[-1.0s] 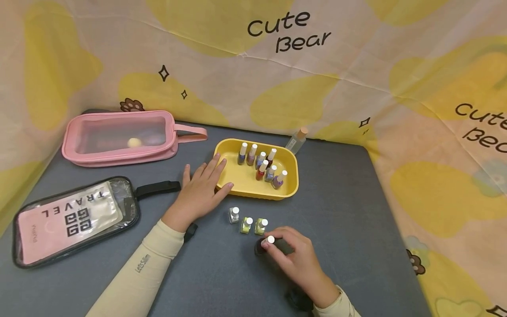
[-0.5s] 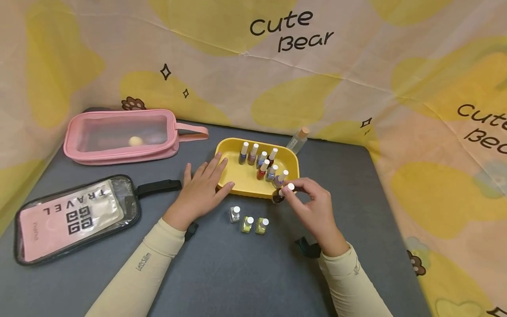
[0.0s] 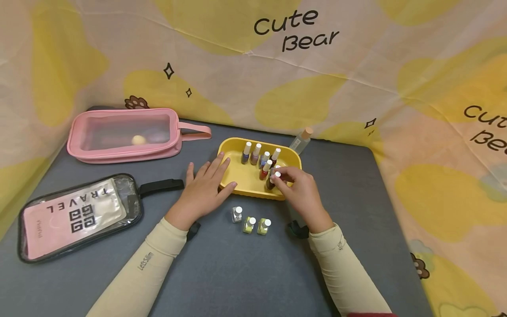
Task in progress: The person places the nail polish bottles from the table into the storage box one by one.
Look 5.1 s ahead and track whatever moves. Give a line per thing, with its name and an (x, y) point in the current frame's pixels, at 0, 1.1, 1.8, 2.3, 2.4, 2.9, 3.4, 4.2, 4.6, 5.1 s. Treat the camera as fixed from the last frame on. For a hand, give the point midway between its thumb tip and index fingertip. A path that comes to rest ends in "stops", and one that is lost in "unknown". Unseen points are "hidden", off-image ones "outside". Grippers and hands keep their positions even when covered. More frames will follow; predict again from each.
pale yellow nail polish bottle: (264, 226) (264, 226) (264, 226) (266, 223) (267, 216) (265, 171) (253, 175) (251, 179) stops
right hand: (270, 176) (274, 181) (260, 222) (261, 220) (264, 213) (262, 168) (248, 171) (246, 176) (247, 177) (254, 178)

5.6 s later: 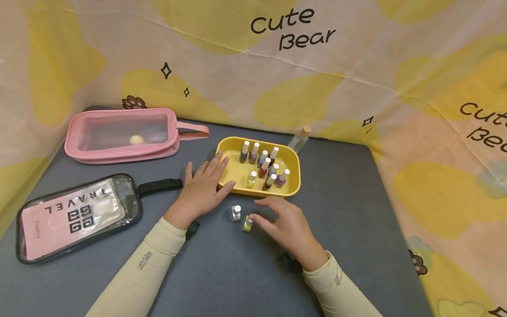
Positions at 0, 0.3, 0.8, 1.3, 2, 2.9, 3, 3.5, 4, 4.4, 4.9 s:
yellow-green nail polish bottle: (248, 225) (248, 223) (253, 207) (250, 162) (247, 166) (249, 165) (249, 165) (249, 165) (249, 165) hidden hidden
clear silvery nail polish bottle: (236, 213) (236, 213) (236, 213) (236, 213) (236, 213) (236, 213) (236, 213) (236, 213) (238, 210) (247, 171) (238, 170)
right hand: (249, 211) (244, 221) (250, 207) (245, 159) (244, 163) (241, 172) (239, 181) (227, 211) (232, 207) (240, 168) (231, 165)

